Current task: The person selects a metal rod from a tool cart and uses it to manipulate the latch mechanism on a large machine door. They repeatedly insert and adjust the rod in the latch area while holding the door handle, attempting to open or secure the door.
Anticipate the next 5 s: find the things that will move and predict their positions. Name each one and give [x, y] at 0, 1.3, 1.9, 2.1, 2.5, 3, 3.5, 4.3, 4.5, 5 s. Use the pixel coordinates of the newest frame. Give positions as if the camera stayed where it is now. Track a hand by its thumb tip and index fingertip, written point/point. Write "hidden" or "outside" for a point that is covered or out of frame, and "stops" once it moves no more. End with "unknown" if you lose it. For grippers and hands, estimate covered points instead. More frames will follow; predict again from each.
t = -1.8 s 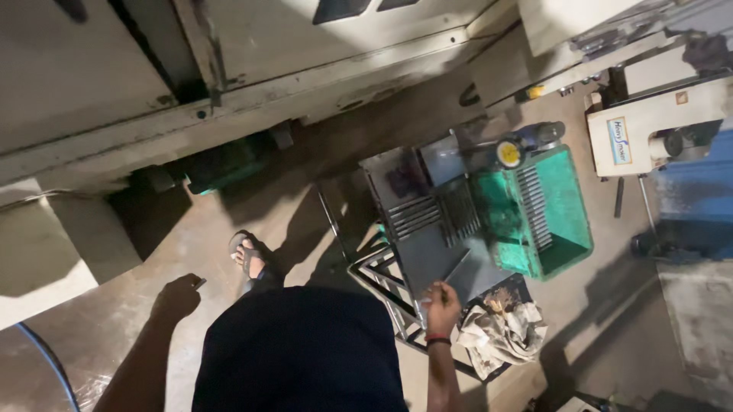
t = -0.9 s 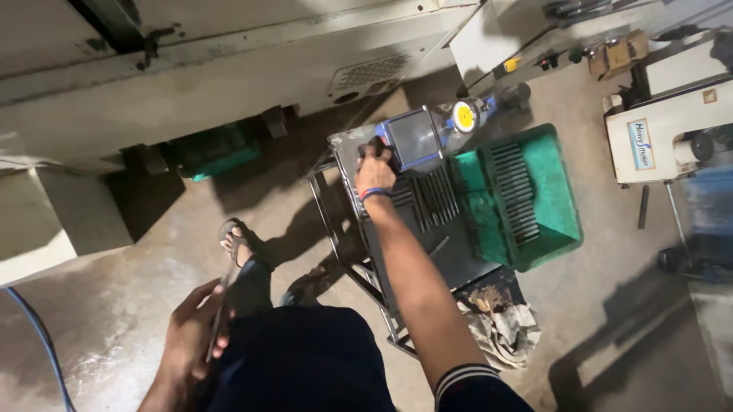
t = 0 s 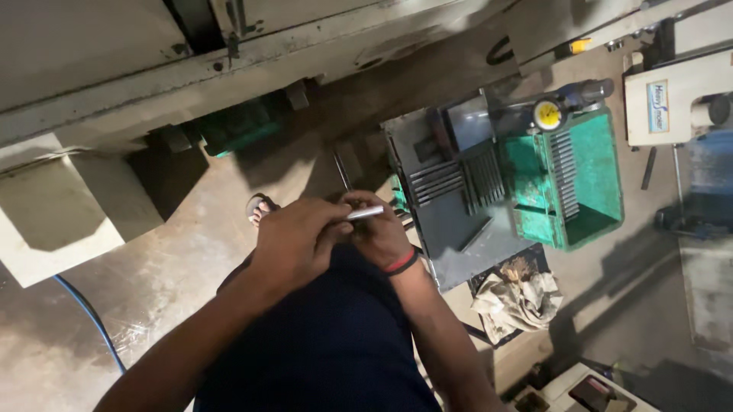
shiny steel rod: [357, 214] [374, 224] [363, 232] [350, 235] [338, 238] [346, 240] [347, 238] [401, 208] [443, 213] [458, 224]
black snap gauge: [357, 206] [369, 213] [398, 175] [405, 141] stops
black snap gauge: [426, 150] [426, 150] [426, 150] [426, 150] [426, 152] [425, 153] [411, 163] [427, 212] [433, 202] [437, 219]
left hand: [348, 230]/[345, 211] [363, 236]/[355, 228] [380, 241]/[359, 237] [369, 236]/[347, 240] [358, 239]/[336, 244] [363, 243]/[341, 246] [363, 241]/[342, 246] [414, 219]/[401, 224] [444, 237]/[427, 212] [414, 245]/[436, 226]
right hand: [360, 209]/[350, 196] [369, 206]/[359, 202] [403, 173]/[401, 168] [408, 145]/[417, 142] [402, 147]/[425, 143] [405, 150]/[421, 157] [391, 169]/[403, 171] [428, 229]/[431, 201] [432, 213]/[424, 189] [431, 218]/[424, 198]

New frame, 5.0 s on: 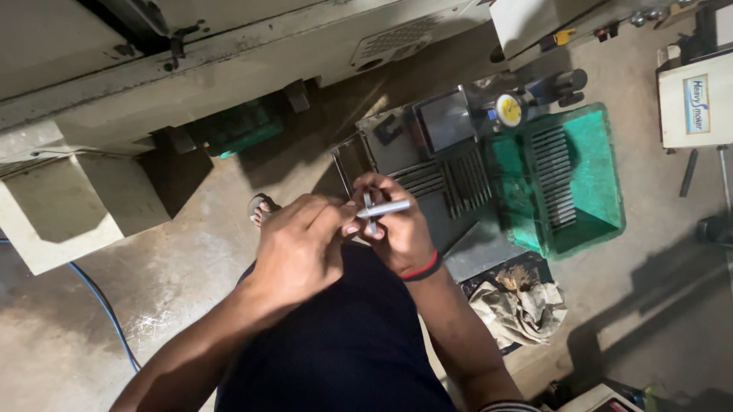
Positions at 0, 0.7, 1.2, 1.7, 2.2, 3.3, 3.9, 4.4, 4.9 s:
shiny steel rod: [378, 209] [297, 197] [315, 196] [448, 223] [549, 214] hidden hidden hidden hidden
shiny steel rod: [459, 239] [459, 239] [459, 239] [459, 239] [459, 239] [376, 232] [212, 209] [280, 193] [308, 189]
black snap gauge: [387, 128] [387, 128] [387, 128] [387, 128] [387, 128] [387, 128] [366, 126] [340, 171] [312, 180]
black snap gauge: [369, 206] [376, 185] [394, 152] stops
left hand: [334, 232]/[350, 211] [325, 194]/[301, 210] [326, 212]/[308, 212] [397, 268]/[406, 231] [356, 244]/[356, 225] [387, 237]/[382, 227] [201, 201]/[222, 203] [276, 199]/[276, 203] [293, 200]/[293, 179]
right hand: [370, 205]/[361, 186] [380, 179]/[379, 172] [399, 155]/[406, 161] [459, 218]/[459, 212] [554, 211]/[559, 214] [399, 239]/[407, 222] [356, 138]/[381, 116] [340, 185]/[342, 173] [308, 193]/[304, 173]

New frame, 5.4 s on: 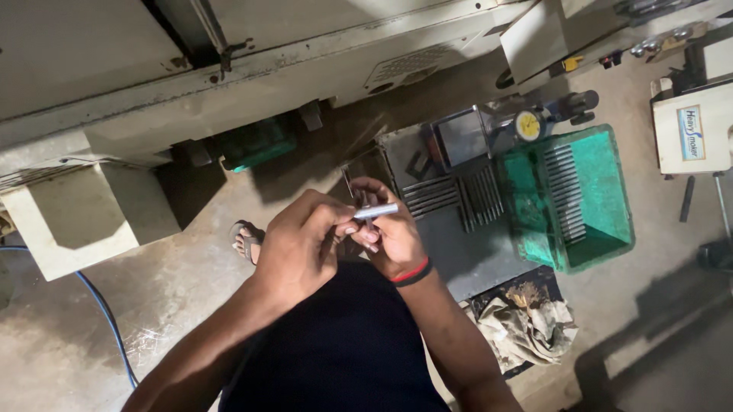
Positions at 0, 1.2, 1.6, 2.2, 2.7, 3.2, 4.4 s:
shiny steel rod: [371, 213] [299, 236] [290, 237] [303, 234] [337, 208] [354, 209] [356, 228]
black snap gauge: [364, 204] [402, 142] [397, 159] stops
black snap gauge: [419, 165] hidden [407, 163] [399, 171] [377, 208] [363, 205] [354, 226]
left hand: [335, 226]/[343, 215] [315, 245]/[296, 243] [304, 245]/[286, 244] [317, 246]/[299, 243] [340, 219]/[335, 227] [358, 233]/[348, 214] [317, 252]/[333, 236]
right hand: [363, 207]/[355, 184] [402, 149]/[412, 150] [396, 165]/[413, 164] [387, 180]/[401, 181] [387, 219]/[393, 206] [373, 211]/[366, 188] [352, 209]/[341, 211]

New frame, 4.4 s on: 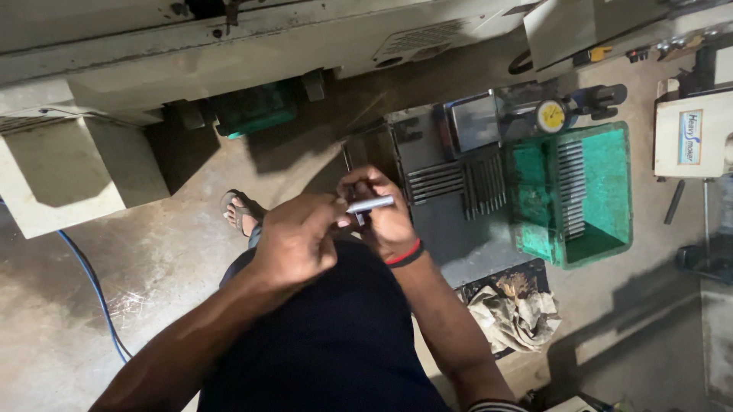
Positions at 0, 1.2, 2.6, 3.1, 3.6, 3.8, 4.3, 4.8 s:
shiny steel rod: [366, 205] [295, 190] [566, 242] [558, 226] [563, 216] [569, 225] hidden hidden
black snap gauge: [360, 201] [384, 175] [427, 158] stops
left hand: [321, 228]/[340, 212] [318, 188]/[306, 197] unknown
right hand: [360, 183]/[348, 185] [393, 168]/[389, 165] [591, 236]/[588, 233] [572, 221]/[567, 227] [591, 206]/[578, 209] [579, 216]/[578, 221] [581, 217]/[592, 220] [441, 205]/[449, 200]

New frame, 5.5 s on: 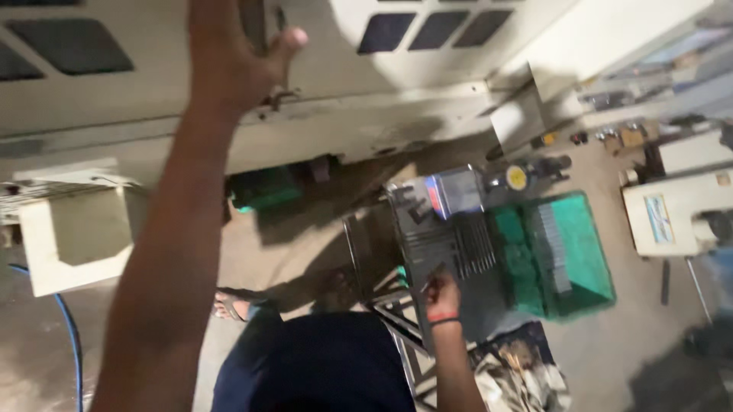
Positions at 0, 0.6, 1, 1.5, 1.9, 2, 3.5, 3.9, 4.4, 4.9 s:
shiny steel rod: [432, 280] [357, 147] [327, 32] hidden hidden hidden hidden hidden hidden hidden
right hand: [440, 270]/[435, 274] [342, 128]/[332, 130] [299, 27]/[294, 25] [282, 30]/[271, 25] [282, 38]/[266, 24] [277, 36]/[262, 29] [279, 12]/[256, 17] [284, 4]/[276, 8] [286, 13]/[279, 12] [289, 19]/[277, 18]

